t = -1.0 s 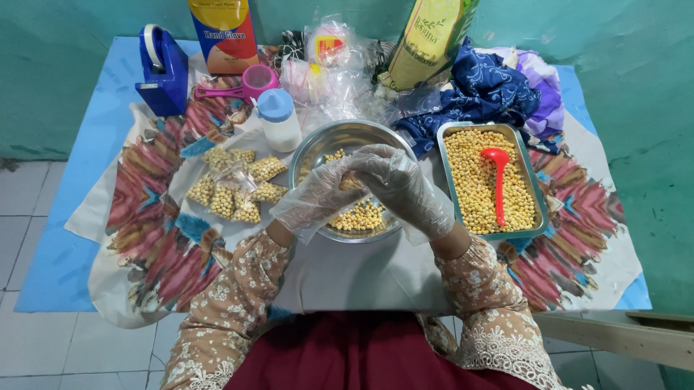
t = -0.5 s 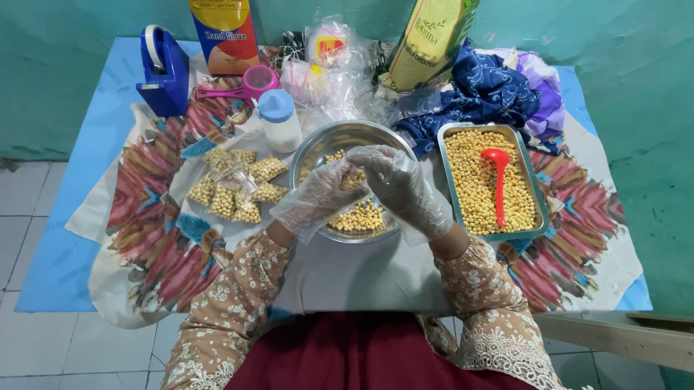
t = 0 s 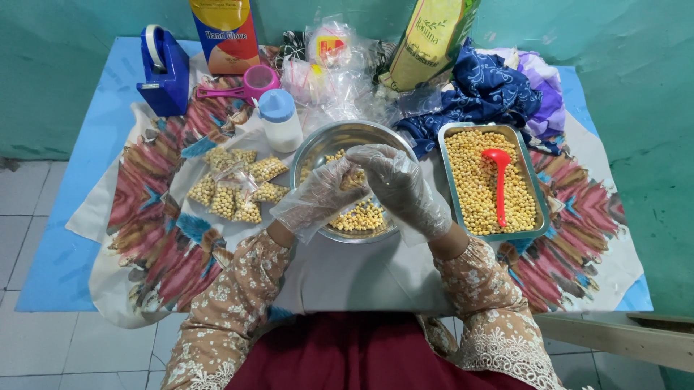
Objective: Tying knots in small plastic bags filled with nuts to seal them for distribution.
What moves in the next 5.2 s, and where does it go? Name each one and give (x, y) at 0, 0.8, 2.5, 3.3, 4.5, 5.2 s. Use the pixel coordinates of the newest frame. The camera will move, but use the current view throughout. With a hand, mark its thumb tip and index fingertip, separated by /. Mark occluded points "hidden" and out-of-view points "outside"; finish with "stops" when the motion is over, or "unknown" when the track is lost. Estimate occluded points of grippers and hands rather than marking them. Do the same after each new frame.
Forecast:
small plastic bag filled with nuts: (354, 177) (348, 167) (351, 169) (346, 176) (199, 158) (197, 160)
left hand: (373, 189)/(368, 169) (374, 180)/(366, 155) (357, 179)/(357, 170) (361, 154)/(367, 160) (191, 126)/(192, 130) (212, 135)/(196, 124)
right hand: (363, 159)/(349, 155) (361, 165)/(355, 163) (358, 168)/(362, 164) (343, 155)/(349, 157) (223, 161)/(236, 163) (242, 162)/(246, 163)

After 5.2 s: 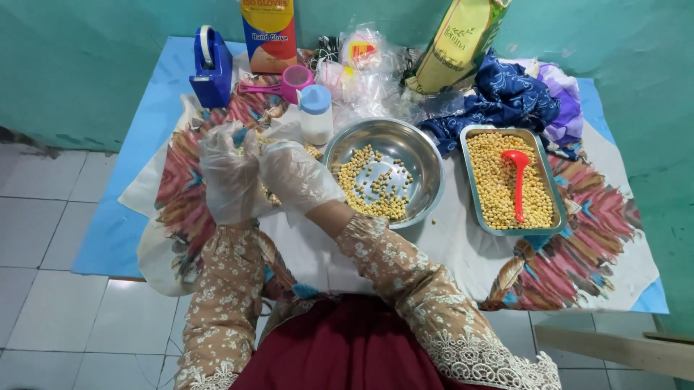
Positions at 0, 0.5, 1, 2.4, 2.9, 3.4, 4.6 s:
empty clear plastic bag: hidden hidden (396, 108) (375, 154) (376, 152) (375, 153) (378, 147)
left hand: (251, 135)/(239, 124) (369, 137)/(367, 133) (381, 103)/(378, 100) (376, 147)/(368, 142) (369, 140)/(366, 142) (360, 138)/(358, 144) (373, 148)/(363, 130)
right hand: (273, 162)/(277, 164) (367, 132)/(374, 132) (404, 119)/(413, 105) (388, 146)/(387, 141) (389, 138)/(387, 136) (387, 140)/(384, 140) (396, 137)/(393, 138)

